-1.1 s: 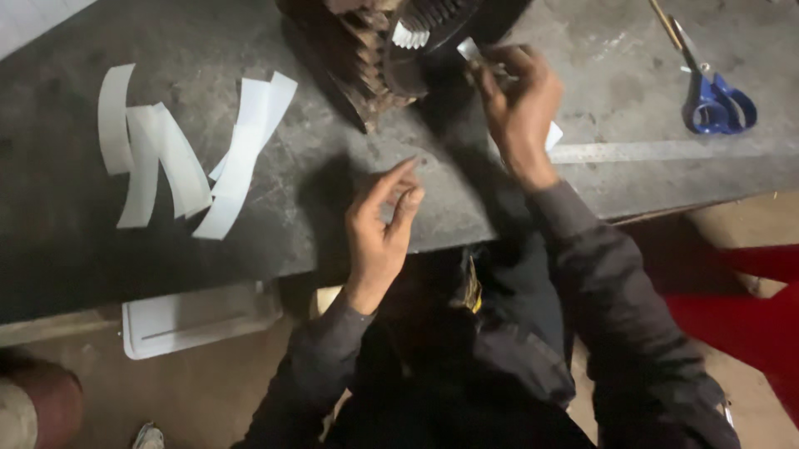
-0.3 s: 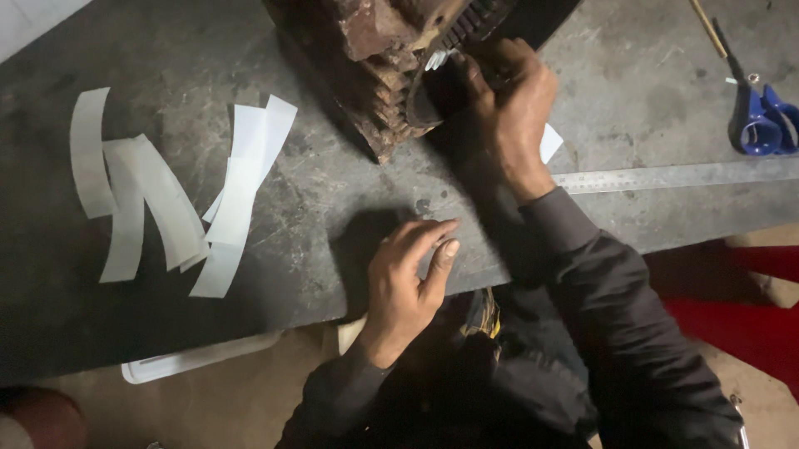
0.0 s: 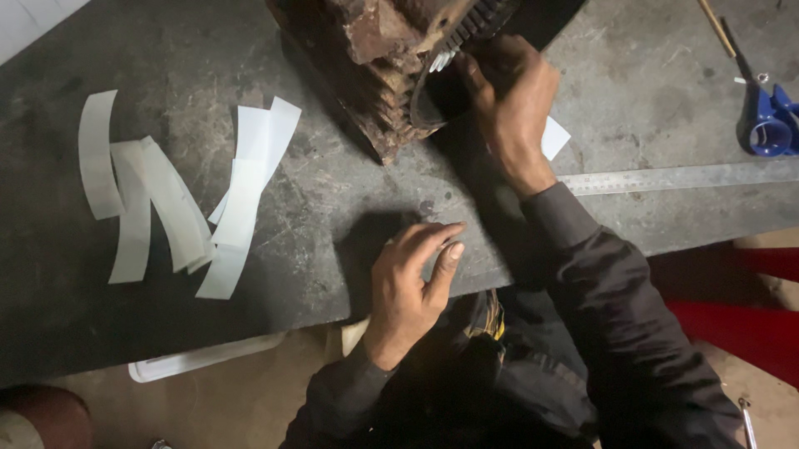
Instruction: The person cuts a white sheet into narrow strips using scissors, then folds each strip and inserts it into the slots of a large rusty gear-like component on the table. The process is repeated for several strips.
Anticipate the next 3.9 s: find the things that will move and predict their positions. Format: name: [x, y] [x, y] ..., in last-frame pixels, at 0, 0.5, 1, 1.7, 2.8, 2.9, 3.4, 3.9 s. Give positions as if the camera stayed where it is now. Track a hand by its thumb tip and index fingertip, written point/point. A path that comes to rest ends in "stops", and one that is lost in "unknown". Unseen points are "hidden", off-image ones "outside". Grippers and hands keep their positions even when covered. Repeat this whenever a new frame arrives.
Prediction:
folded white insulation strip: [472, 66] [477, 72] [483, 78] hidden hidden [482, 75] hidden hidden
left hand: [460, 244]/[460, 224] [464, 247]/[464, 228] [465, 250]/[466, 231] [466, 249]/[467, 231] [469, 256]/[471, 235] stops
right hand: [468, 59]/[478, 45] [469, 72]/[513, 18] [480, 102]/[504, 73] [466, 74]/[477, 45] [467, 73]/[480, 63] [467, 78]/[484, 57] [481, 70]/[478, 64] [474, 66]/[483, 63]

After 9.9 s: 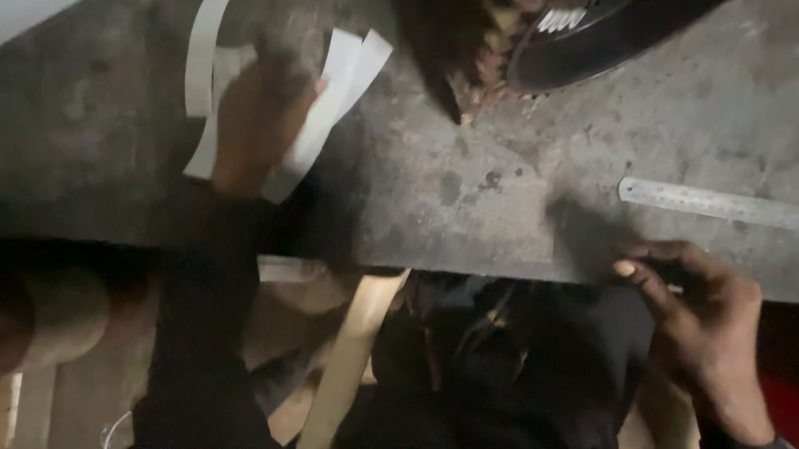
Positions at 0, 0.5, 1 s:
flat white insulation strip: [325, 95] [341, 81] [629, 268]
left hand: [326, 95]/[307, 79] [340, 78]/[322, 82] [644, 210]/[642, 190]
right hand: [624, 271]/[628, 253] [639, 294]/[641, 272] [654, 205]/[667, 197]

